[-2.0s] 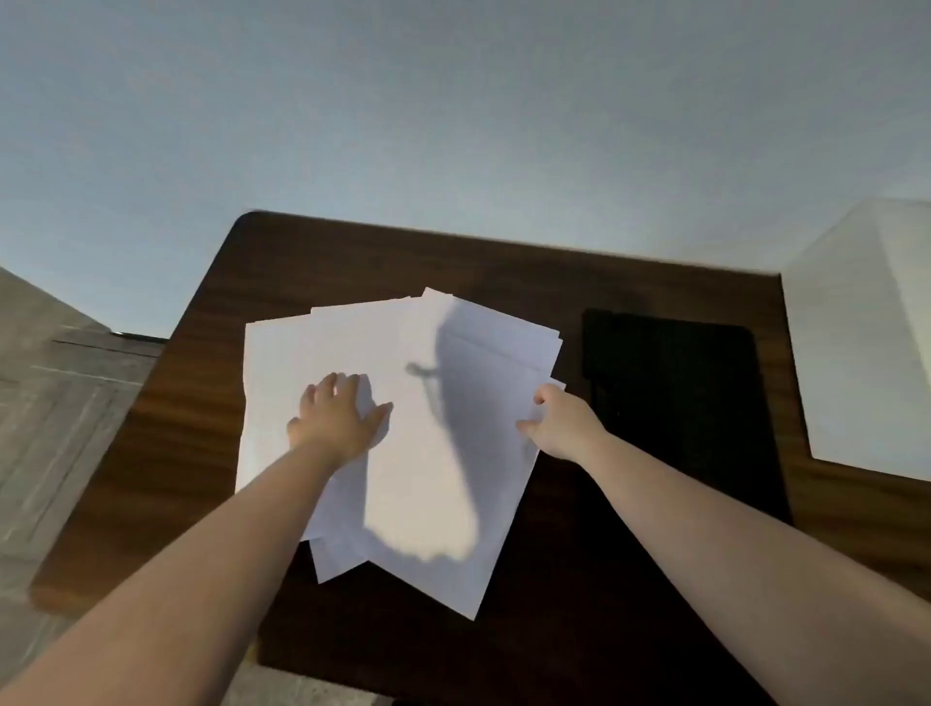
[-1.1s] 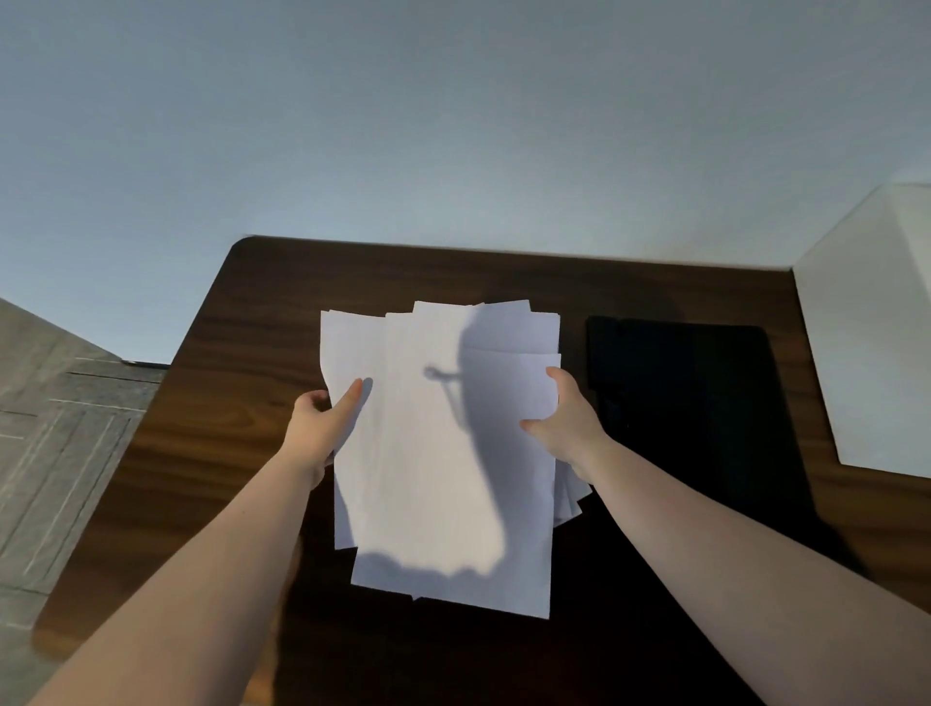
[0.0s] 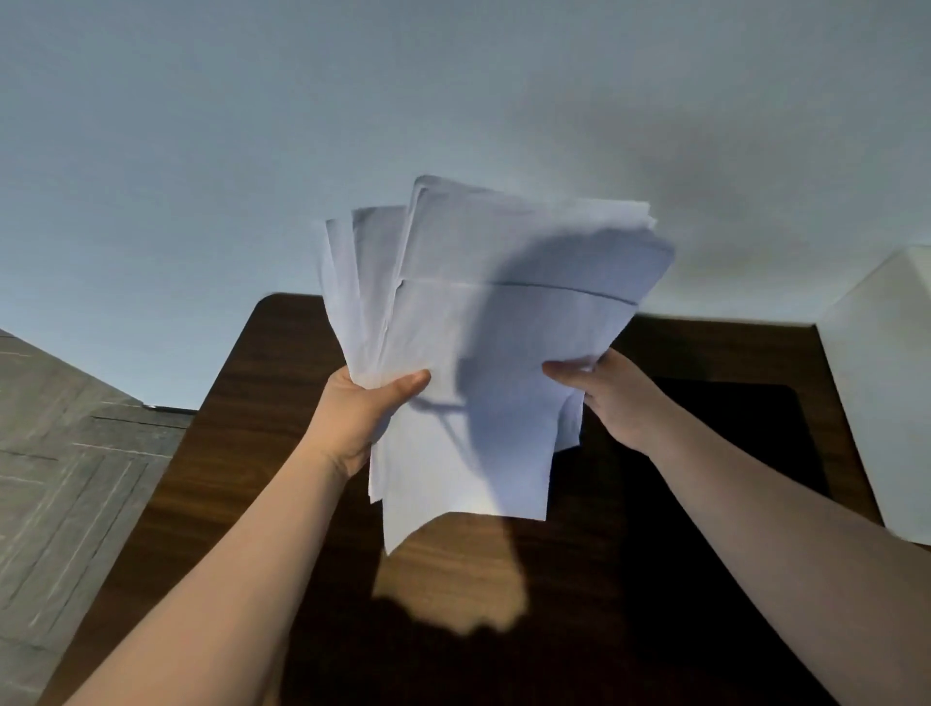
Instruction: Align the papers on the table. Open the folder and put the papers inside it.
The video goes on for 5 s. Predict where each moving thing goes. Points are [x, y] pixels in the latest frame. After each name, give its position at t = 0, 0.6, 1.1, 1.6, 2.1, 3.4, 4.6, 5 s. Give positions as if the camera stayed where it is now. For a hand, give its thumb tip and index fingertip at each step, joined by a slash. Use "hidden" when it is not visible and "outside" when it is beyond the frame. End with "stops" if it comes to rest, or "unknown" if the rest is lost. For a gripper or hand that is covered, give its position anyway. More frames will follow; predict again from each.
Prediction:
stack of white papers: [477, 364] [483, 365] [484, 362] [481, 366] [481, 368] [483, 372] [729, 461] [698, 448]
black clip folder: [727, 495] [727, 495] [727, 495] [727, 495] [727, 495] [727, 495] [727, 495] [708, 489]
left hand: [425, 382]/[420, 354] [420, 396]/[409, 374] [426, 351]/[402, 314] [346, 280]/[356, 312] [328, 244]/[349, 275] [428, 378]/[415, 351] [638, 477]/[606, 471] [602, 436]/[594, 457]
right hand: [543, 371]/[539, 351] [539, 378]/[546, 347] [537, 381]/[535, 347] [521, 373]/[526, 329] [518, 377]/[523, 329] [526, 382]/[539, 340] [776, 456]/[774, 454] [749, 438]/[747, 434]

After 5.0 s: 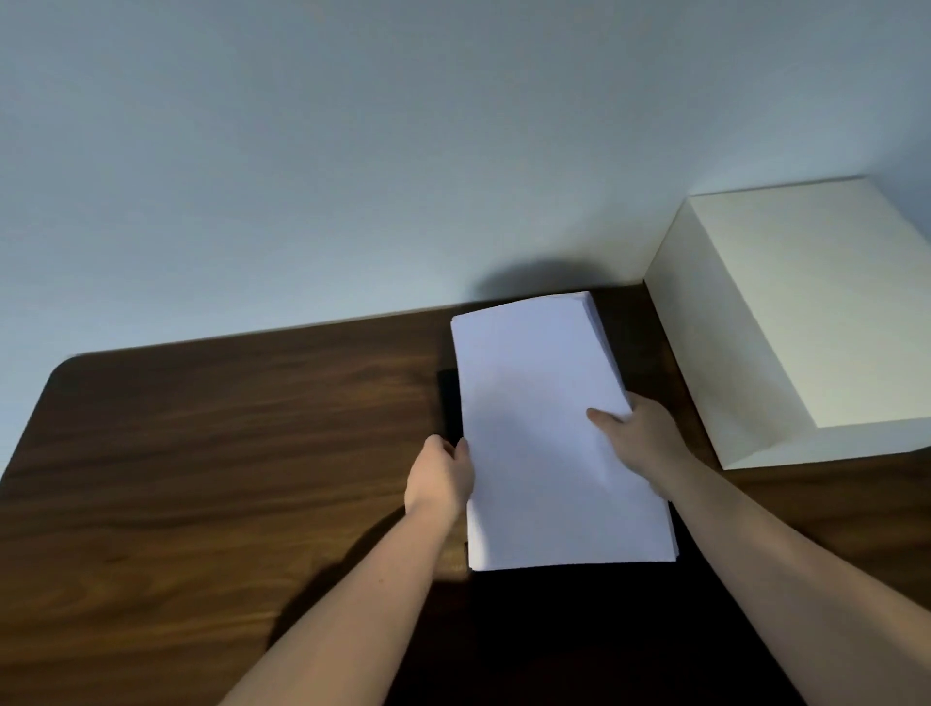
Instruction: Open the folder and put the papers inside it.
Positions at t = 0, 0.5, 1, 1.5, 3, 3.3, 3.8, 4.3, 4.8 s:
stack of white papers: [550, 428] [544, 416] [593, 432] [577, 443] [465, 447] [479, 447] [484, 437] [480, 435] [451, 438]
black clip folder: [541, 477] [453, 483] [409, 476] [379, 474] [311, 472] [343, 462] [344, 455] [349, 449] [343, 445]
left hand: [459, 437]/[455, 461] [347, 451]/[326, 452] [403, 448]/[384, 459] [485, 454]/[424, 406] [160, 437]/[90, 415] [205, 439]/[150, 415] [398, 438]/[344, 435] [381, 426]/[369, 444] [361, 425]/[357, 454]
right hand: [589, 408]/[591, 403] [578, 400]/[582, 392] [627, 412]/[640, 411] [609, 423]/[610, 411] [492, 422]/[502, 415] [508, 420]/[514, 414] [511, 409]/[526, 399] [512, 406]/[521, 396] [493, 407]/[491, 401]

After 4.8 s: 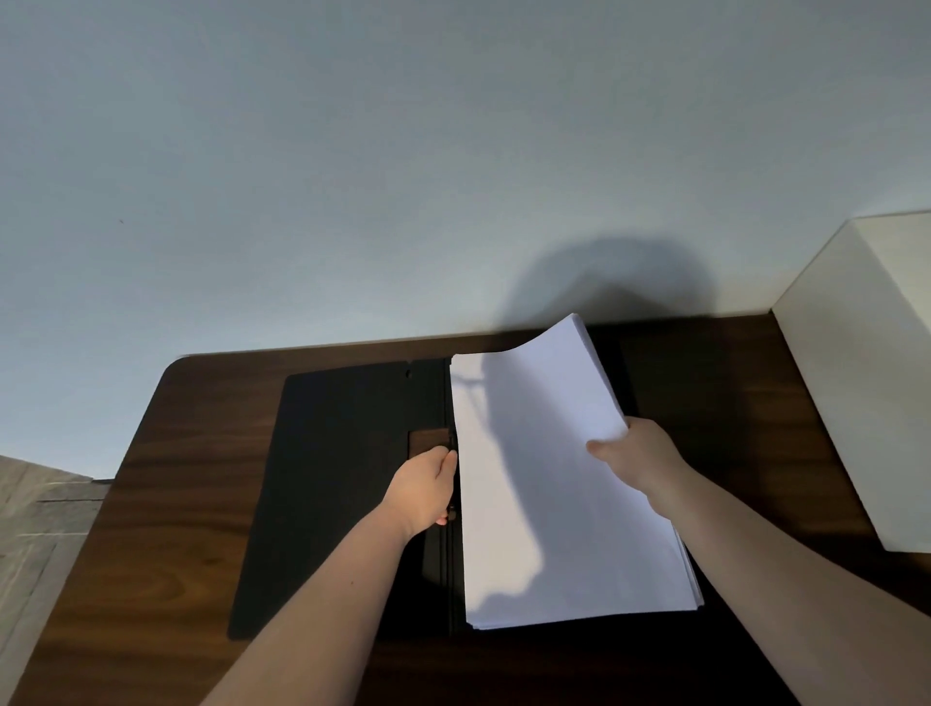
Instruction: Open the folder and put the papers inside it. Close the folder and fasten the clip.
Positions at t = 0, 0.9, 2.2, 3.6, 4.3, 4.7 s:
stack of white papers: [550, 477] [551, 478] [560, 478] [595, 471] [595, 471] [615, 459]
black clip folder: [454, 488] [451, 489] [452, 489] [479, 482] [597, 472] [615, 459]
left hand: [450, 451]/[446, 483] [457, 449]/[453, 472] [481, 455]/[453, 469] [455, 379]/[463, 397] [553, 422]/[517, 412] [541, 437]/[535, 453]
right hand: [594, 445]/[591, 438] [591, 442]/[598, 424] [584, 449]/[602, 399] [659, 429]/[658, 399] [710, 428]/[705, 405] [675, 480]/[668, 442]

